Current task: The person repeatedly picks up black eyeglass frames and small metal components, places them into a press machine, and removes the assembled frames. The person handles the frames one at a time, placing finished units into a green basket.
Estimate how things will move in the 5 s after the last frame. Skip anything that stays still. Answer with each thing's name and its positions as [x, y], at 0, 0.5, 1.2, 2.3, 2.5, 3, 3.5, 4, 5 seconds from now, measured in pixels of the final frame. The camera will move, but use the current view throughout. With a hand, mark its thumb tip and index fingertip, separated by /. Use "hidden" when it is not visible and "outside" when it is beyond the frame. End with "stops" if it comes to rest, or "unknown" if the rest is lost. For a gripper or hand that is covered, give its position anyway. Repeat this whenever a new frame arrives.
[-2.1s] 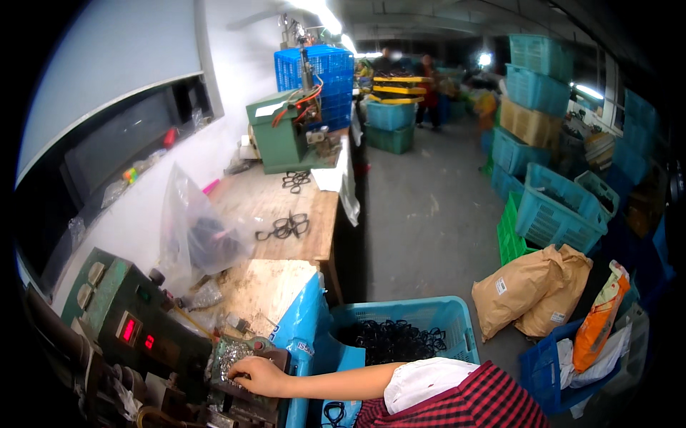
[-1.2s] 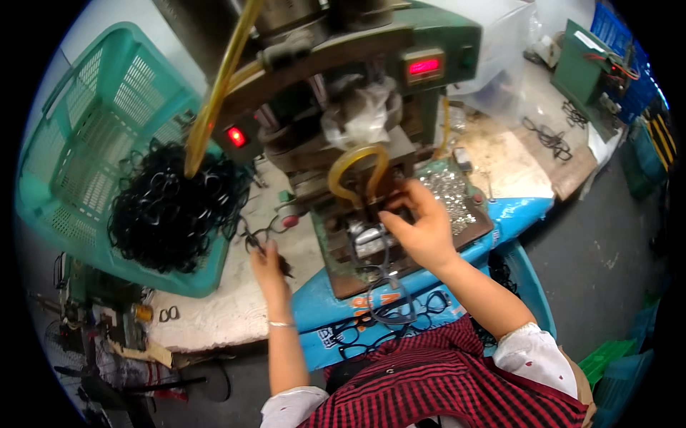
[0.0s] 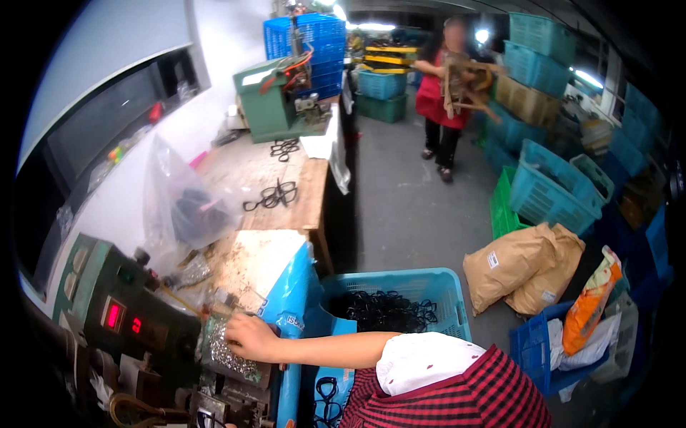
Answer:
black eyeglass frame: hidden hidden hidden outside outside [251, 394] [231, 399] hidden hidden
left hand: [228, 424]/[243, 424] outside outside outside [230, 422]/[244, 425] [237, 399]/[248, 392] [228, 401]/[246, 388] outside outside
right hand: [233, 345]/[234, 341] [232, 349]/[228, 343] [234, 359]/[229, 355] [215, 415]/[188, 388] [238, 352]/[229, 343] [238, 294]/[234, 291] [238, 349]/[228, 339] [226, 358]/[215, 346] [209, 392]/[192, 367]

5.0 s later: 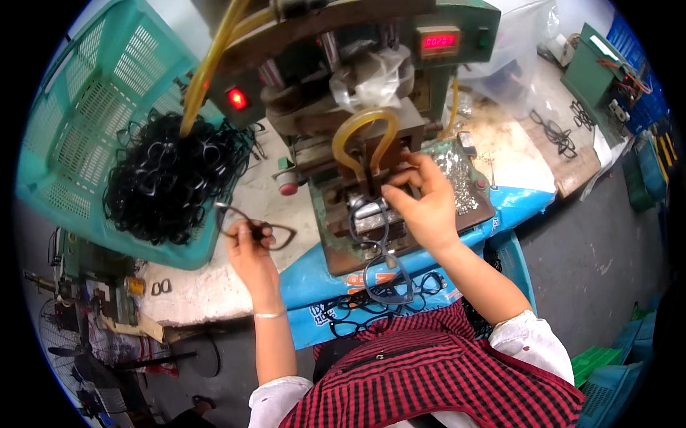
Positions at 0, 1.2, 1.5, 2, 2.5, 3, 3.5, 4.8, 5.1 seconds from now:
black eyeglass frame: [255, 227] [252, 180] [256, 174] [390, 195] [388, 180] [386, 207] [404, 240] hidden hidden
black eyeglass frame: hidden hidden hidden hidden hidden hidden hidden [252, 215] [233, 232]
small metal hinge: [384, 189] [362, 188] [367, 187] hidden hidden hidden hidden hidden hidden
left hand: [240, 224]/[244, 226] [245, 188]/[249, 180] [247, 181]/[252, 173] [386, 251]/[390, 246] [396, 236]/[393, 235] [365, 267]/[362, 249] [222, 208]/[205, 202] [276, 213]/[277, 200] [235, 234]/[237, 221]
right hand: [385, 190]/[397, 157] [366, 193]/[373, 171] [370, 192]/[378, 167] [459, 190]/[462, 172] [443, 199]/[447, 181] [447, 175]/[449, 158] [443, 180]/[442, 172] [358, 203]/[367, 161] [433, 219]/[437, 184]

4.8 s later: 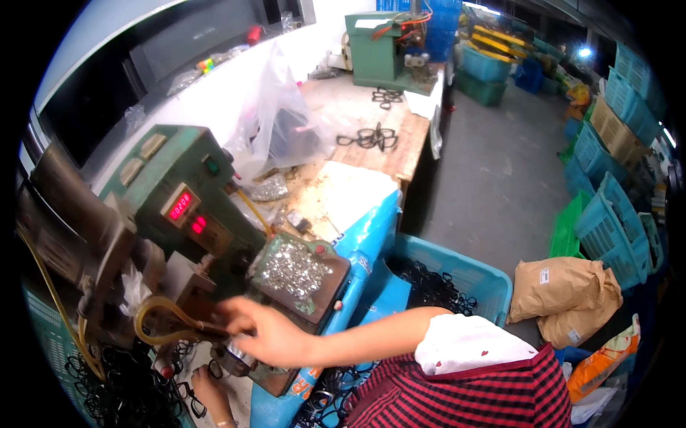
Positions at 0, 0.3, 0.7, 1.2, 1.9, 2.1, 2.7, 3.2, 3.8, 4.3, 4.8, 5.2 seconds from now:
black eyeglass frame: [197, 392] [192, 414] [277, 365] [273, 356] [278, 362] [279, 364] [283, 368] hidden hidden hidden hidden hidden
black eyeglass frame: hidden hidden [204, 402] [204, 402] [207, 395] [204, 396] [193, 401] [225, 382] [259, 370] [271, 370] stops
black eyeglass frame: hidden hidden [204, 420] [204, 420] [204, 420] [204, 420] [204, 420] [204, 420] [204, 420] [204, 420] [196, 390] [220, 403]
small metal hinge: hidden hidden hidden hidden hidden hidden hidden hidden hidden [269, 277] [313, 287] [244, 324]
left hand: [211, 378]/[204, 368] [193, 416]/[187, 405] [281, 378]/[276, 363] [289, 383]/[279, 366] [212, 389]/[208, 388] [206, 409]/[193, 400] [193, 409]/[188, 403] [242, 390]/[235, 391] [282, 376]/[277, 368] [181, 384]/[175, 369] [207, 393]/[199, 386] [212, 401]/[222, 396]
right hand: [242, 343]/[225, 309] [303, 311]/[283, 286] [303, 273]/[304, 268] [289, 260]/[278, 255] [286, 274]/[281, 266] [311, 272]/[304, 266] [248, 326]/[236, 290] [245, 338]/[229, 306] [270, 281]/[266, 276] [280, 277]/[277, 273] [319, 289]/[315, 283] [246, 324]/[236, 293]

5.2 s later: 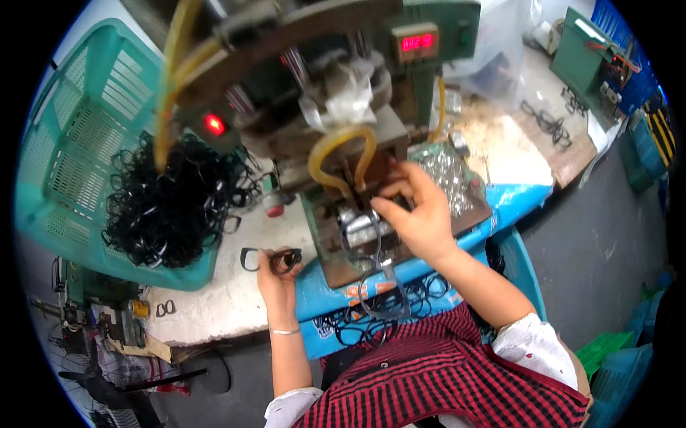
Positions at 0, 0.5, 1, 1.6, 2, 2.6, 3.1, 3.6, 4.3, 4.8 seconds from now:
black eyeglass frame: [270, 260] [228, 250] [373, 264] [363, 274] [363, 274] [363, 274] hidden hidden hidden hidden
black eyeglass frame: hidden hidden hidden hidden [288, 191] [267, 195] [213, 205] [371, 266] stops
black eyeglass frame: hidden hidden hidden hidden hidden hidden [283, 238] [283, 238] [283, 238] [269, 236]
left hand: [258, 250]/[272, 251] [216, 240]/[246, 237] [377, 243]/[386, 260] [280, 213]/[281, 212] [289, 193]/[285, 193] [268, 236]/[270, 232] [229, 220]/[228, 201] [370, 280]/[379, 267] [283, 282]/[274, 267] [270, 232]/[263, 235]
right hand: [377, 201]/[387, 166] [371, 226]/[377, 175] [446, 188]/[449, 183] [455, 183]/[454, 175] [439, 187]/[437, 176] [382, 203]/[394, 165] [363, 211]/[370, 170] [461, 165]/[468, 143] [392, 206]/[387, 198] [428, 181]/[427, 174]

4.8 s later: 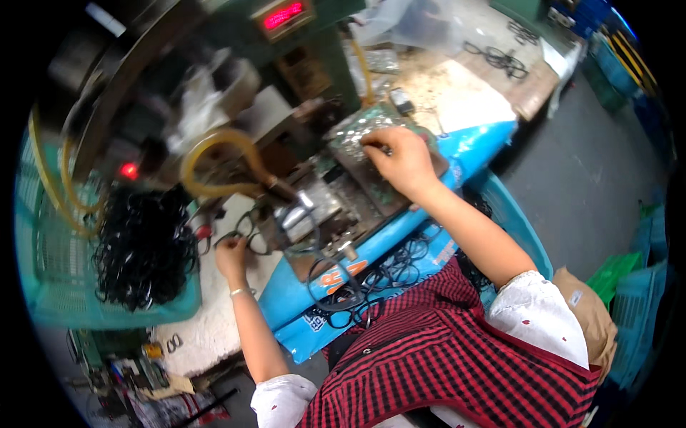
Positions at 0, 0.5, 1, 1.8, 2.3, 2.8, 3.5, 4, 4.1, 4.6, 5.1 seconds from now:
black eyeglass frame: [242, 242] [227, 244] [198, 234] [324, 256] [329, 252] [329, 252] [329, 252] hidden hidden hidden hidden
black eyeglass frame: [240, 228] [240, 228] [240, 228] [240, 228] [240, 228] [226, 241] [209, 238] [327, 251] [329, 247] [335, 249] [335, 249]
left hand: [241, 238]/[237, 242] [211, 245]/[213, 245] [174, 261]/[173, 246] [327, 264]/[327, 254] [209, 273]/[196, 262] [227, 243]/[223, 238] [219, 249]/[220, 240] [327, 266]/[330, 253] [333, 261]/[335, 247] [299, 300]/[292, 295] [237, 263]/[229, 256]
right hand: [373, 149]/[371, 142] [320, 182]/[314, 151] [299, 196]/[301, 144] [367, 144]/[368, 140] [404, 138]/[404, 132] [428, 166]/[427, 158] [310, 191]/[309, 148] [373, 161]/[372, 145] [388, 156]/[389, 144] [381, 144]/[380, 137] [396, 143]/[392, 136]

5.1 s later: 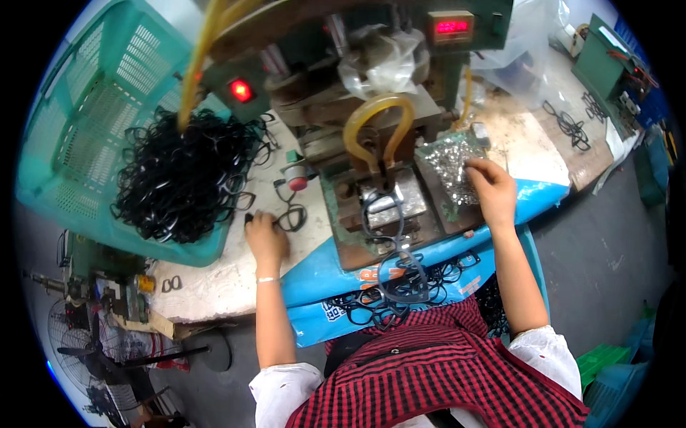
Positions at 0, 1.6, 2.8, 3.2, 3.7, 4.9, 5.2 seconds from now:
black eyeglass frame: [279, 223] [393, 244] [395, 248] [395, 248] [395, 248] hidden hidden
black eyeglass frame: hidden [314, 196] [314, 202] [314, 212] [282, 231] [407, 240] [407, 240]
black eyeglass frame: hidden [281, 196] [281, 196] [281, 196] [281, 196] [281, 196] [300, 208]
small metal hinge: hidden hidden [447, 192] [403, 184] hidden hidden hidden
left hand: [275, 230]/[269, 220] [397, 230]/[406, 246] [313, 214]/[308, 207] [319, 218]/[309, 211] [253, 257]/[262, 249] [263, 205]/[261, 176] [296, 205]/[297, 204]
right hand: [474, 172]/[472, 164] [467, 184]/[472, 171] [456, 195]/[454, 188] [408, 188]/[414, 155] [401, 197]/[407, 155] [465, 159]/[464, 151] [483, 176]/[483, 166]

